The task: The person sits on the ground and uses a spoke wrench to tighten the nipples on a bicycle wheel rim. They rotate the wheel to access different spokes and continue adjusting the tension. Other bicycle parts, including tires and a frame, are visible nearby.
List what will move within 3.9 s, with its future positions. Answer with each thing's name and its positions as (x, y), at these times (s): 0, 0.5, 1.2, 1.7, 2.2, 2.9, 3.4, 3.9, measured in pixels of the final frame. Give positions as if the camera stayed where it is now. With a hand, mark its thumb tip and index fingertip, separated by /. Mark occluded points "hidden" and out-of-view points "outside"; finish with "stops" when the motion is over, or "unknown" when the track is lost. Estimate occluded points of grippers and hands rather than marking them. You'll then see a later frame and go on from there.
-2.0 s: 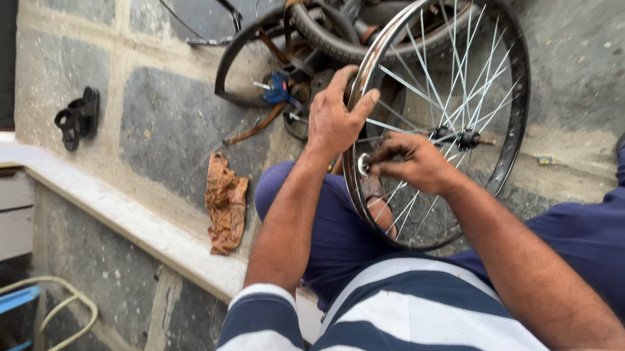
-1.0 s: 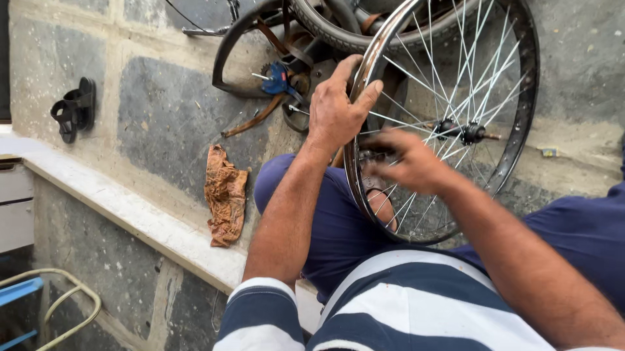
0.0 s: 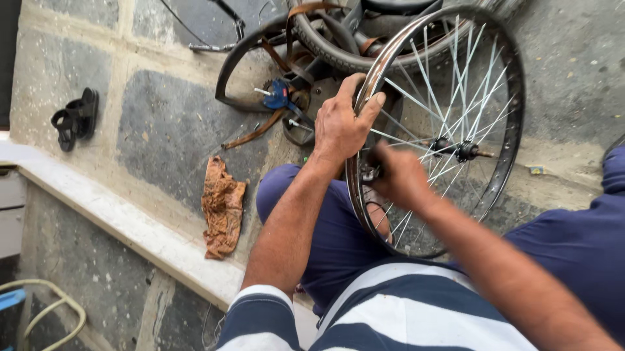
small round metal spoke wrench: (370, 173) (369, 168) (361, 162) (365, 166) stops
left hand: (381, 98)/(363, 79) (395, 71)/(376, 58) (375, 100)/(357, 83) (377, 102)/(360, 84) (376, 103)/(360, 87) (379, 101)/(361, 86) (378, 94)/(363, 90) (377, 96)/(362, 95)
right hand: (362, 181)/(368, 162) (363, 180)/(365, 165) (362, 166)/(361, 156) (360, 172)/(365, 155) (375, 169)/(376, 166) (366, 173)/(371, 162) (365, 182)/(361, 158) (371, 182)/(367, 168)

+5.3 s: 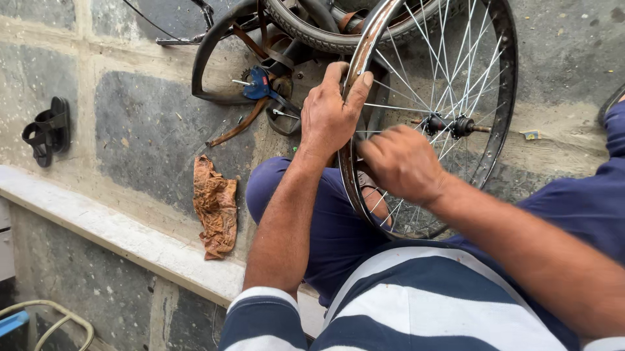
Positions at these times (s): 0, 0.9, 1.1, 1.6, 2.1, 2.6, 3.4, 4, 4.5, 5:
spoked metal bicycle wheel: (439, 119) (440, 123) (440, 126) (441, 128) (439, 124) (439, 125) (457, 123) (494, 104) (486, 115) (470, 103)
small round metal spoke wrench: hidden hidden (363, 163) (367, 164) (390, 166) hidden hidden (393, 148) (395, 160) (375, 149)
left hand: (367, 77)/(351, 75) (367, 76)/(352, 73) (371, 85)/(355, 80) (376, 80)/(357, 70) (395, 80)/(376, 79) (431, 62)/(403, 62) (412, 76)/(388, 74) (414, 67)/(391, 60) (430, 40)/(400, 21) (381, 82)/(360, 65)
right hand: (359, 166)/(359, 147) (357, 161)/(362, 156) (373, 175)/(368, 158) (364, 167)/(369, 151) (381, 174)/(370, 149) (400, 153)/(404, 144) (389, 161)/(396, 152) (392, 165)/(392, 138) (399, 168)/(396, 158) (376, 151)/(374, 141)

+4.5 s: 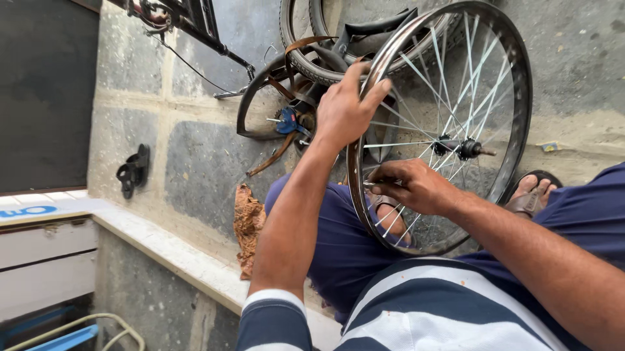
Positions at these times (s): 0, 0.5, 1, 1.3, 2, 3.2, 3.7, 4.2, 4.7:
spoked metal bicycle wheel: (449, 141) (430, 132) (432, 134) (433, 132) (437, 133) (428, 133) (428, 135) (431, 138) (422, 138)
small round metal spoke wrench: (370, 184) (353, 175) (358, 176) (359, 176) (361, 177) (358, 180) (356, 177) (357, 181) (362, 169)
left hand: (387, 81)/(366, 66) (348, 118)/(334, 104) (353, 120)/(339, 107) (352, 121)/(339, 108) (349, 116)/(339, 108) (348, 116)/(337, 108) (348, 115)/(338, 109) (354, 106)/(342, 92) (348, 116)/(333, 105)
right hand: (373, 191)/(372, 182) (353, 176)/(352, 167) (357, 186)/(349, 159) (362, 184)/(359, 162) (365, 184)/(363, 165) (356, 187)/(354, 171) (359, 186)/(365, 173) (358, 180)/(358, 167) (366, 187)/(367, 175)

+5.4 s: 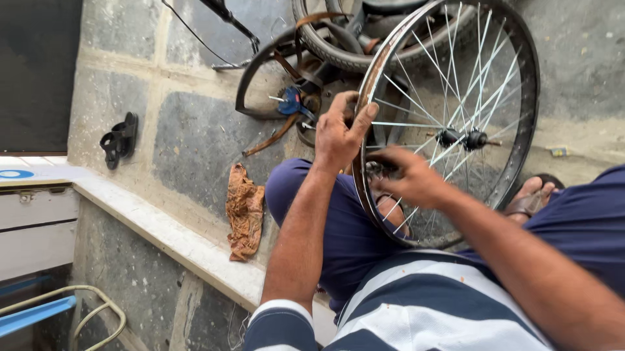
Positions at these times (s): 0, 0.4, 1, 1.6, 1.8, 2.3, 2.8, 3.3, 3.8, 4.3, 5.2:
small round metal spoke wrench: (374, 170) (371, 170) (373, 169) (373, 168) (373, 171) (377, 175) (374, 172) (371, 169) (373, 169) (376, 170) (398, 159)
right hand: (369, 182)/(366, 161) (370, 179)/(366, 164) (371, 175)/(373, 160) (376, 180)/(372, 159) (376, 176)/(371, 160) (374, 182)/(375, 168) (372, 184)/(367, 165) (376, 180)/(378, 169) (372, 184)/(368, 160) (384, 179)/(378, 162) (394, 172)/(395, 154)

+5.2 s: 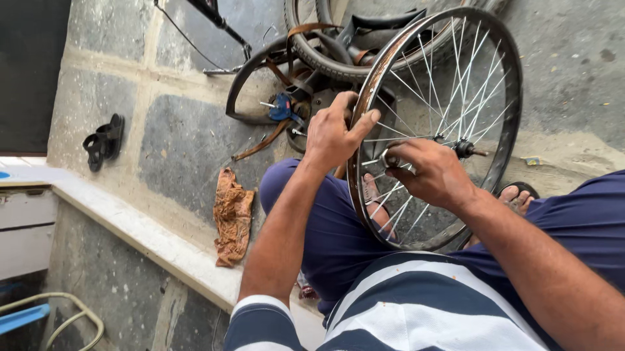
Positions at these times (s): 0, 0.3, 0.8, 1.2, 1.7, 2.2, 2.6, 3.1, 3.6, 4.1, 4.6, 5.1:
small round metal spoke wrench: (391, 160) (371, 164) (369, 165) (370, 166) (371, 164) (370, 163) (371, 163) (374, 167) (374, 164) (370, 162) (373, 161) (377, 167)
left hand: (376, 113)/(357, 98) (374, 113)/(357, 106) (376, 112)/(361, 107) (375, 113)/(359, 107) (365, 102)/(360, 103) (362, 103)/(359, 103) (362, 105)/(360, 103) (364, 103)/(362, 102) stops
right hand: (387, 172)/(388, 155) (370, 164)/(365, 159) (367, 178)/(370, 163) (368, 177)/(369, 160) (373, 176)/(373, 150) (366, 178)/(363, 161) (369, 178)/(371, 166) (378, 178)/(380, 153) (373, 175)/(370, 160) (381, 175)/(379, 167) (370, 171)/(367, 153) (382, 163)/(379, 148)

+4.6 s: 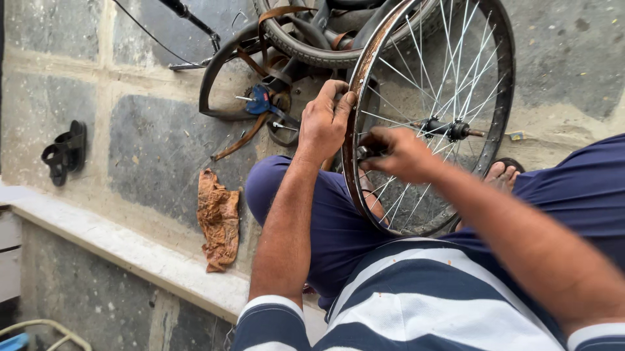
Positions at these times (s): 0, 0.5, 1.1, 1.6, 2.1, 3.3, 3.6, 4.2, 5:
small round metal spoke wrench: (363, 153) (368, 159) (361, 156) (363, 163) (372, 172) (359, 163) stops
left hand: (353, 92)/(350, 90) (353, 93)/(352, 91) (351, 96)/(349, 92) (384, 56)/(367, 43) (361, 113)/(338, 87) (363, 109)/(344, 88) (363, 109)/(343, 89) stops
right hand: (361, 164)/(357, 145) (372, 154)/(368, 139) (367, 176)/(373, 158) (362, 172)/(360, 146) (374, 180)/(367, 167) (359, 176)/(354, 159) (359, 176)/(353, 157) (363, 172)/(366, 152) (357, 172)/(361, 157)

